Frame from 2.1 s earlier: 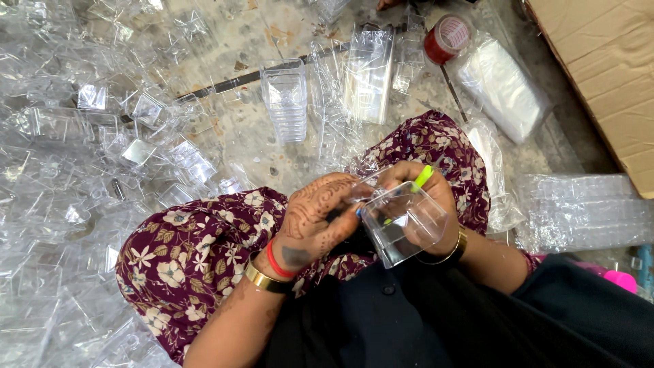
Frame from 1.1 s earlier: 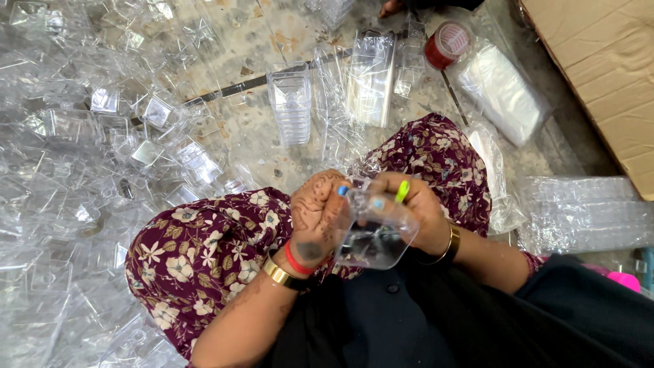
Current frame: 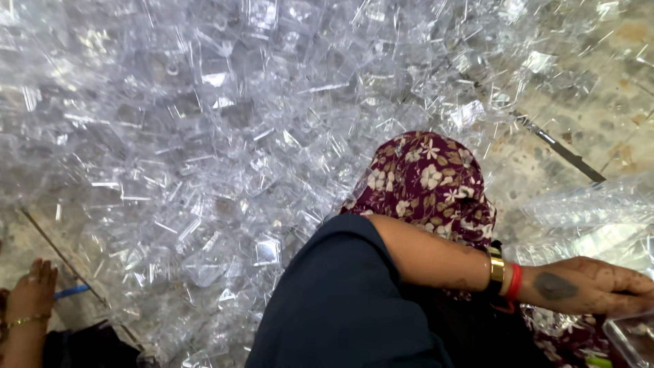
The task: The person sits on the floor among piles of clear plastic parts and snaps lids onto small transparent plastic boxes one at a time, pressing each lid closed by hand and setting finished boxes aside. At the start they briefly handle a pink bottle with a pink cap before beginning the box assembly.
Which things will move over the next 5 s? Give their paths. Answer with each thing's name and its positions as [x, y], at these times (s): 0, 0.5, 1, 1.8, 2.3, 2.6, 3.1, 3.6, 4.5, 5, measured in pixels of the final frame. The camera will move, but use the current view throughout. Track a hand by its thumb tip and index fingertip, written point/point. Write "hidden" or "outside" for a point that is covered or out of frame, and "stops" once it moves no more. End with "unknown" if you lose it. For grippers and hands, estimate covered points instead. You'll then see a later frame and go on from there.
clear plastic box: [634, 337] [651, 349] outside [577, 324] [537, 270] outside [597, 159] [531, 160] hidden hidden
neon green utility knife: [599, 361] outside outside [572, 364] [513, 312] [506, 297] [491, 292] [490, 288] stops
stack of nested clear boxes: [598, 204] [598, 204] [598, 204] [598, 204] [598, 204] [598, 204] [598, 204] [598, 204] [573, 179] [580, 178]
left hand: [648, 312]/outside [650, 314]/outside [648, 311]/outside [553, 303]/[585, 302] [552, 293]/[610, 250] [641, 181]/outside [583, 187]/[634, 129] [496, 177]/[550, 128] [503, 204]/[518, 179] [509, 206]/[527, 176]
right hand: outside/[632, 303] outside outside [582, 341]/[567, 320] [528, 290]/[515, 285] [518, 274]/[499, 269] [496, 268]/[481, 266] [488, 268]/[479, 265] [481, 270]/[477, 265] [481, 267]/[474, 264]

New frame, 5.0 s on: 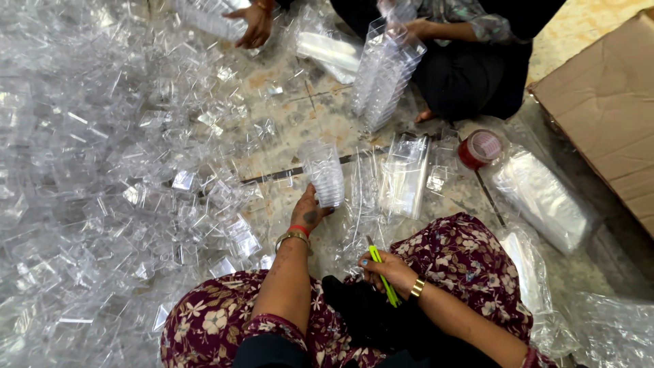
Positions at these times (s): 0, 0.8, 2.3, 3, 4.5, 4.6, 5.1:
neon green utility knife: [381, 271] [377, 267] [390, 272] [397, 272] [380, 281] [378, 282] [374, 305]
clear plastic box: hidden hidden [364, 274] [358, 277] [351, 289] [352, 297] [344, 299]
left hand: [334, 209]/[320, 183] [254, 195]/[233, 175] [365, 280]/[341, 238] [369, 300]/[338, 246] [339, 285]/[344, 256] [332, 279]/[351, 264] [332, 274]/[351, 271]
right hand: [364, 263]/[361, 265] [364, 264]/[360, 259] [374, 275]/[369, 237] [396, 262]/[380, 250] [371, 309]/[375, 288] [375, 319]/[371, 286] [363, 323]/[373, 305]

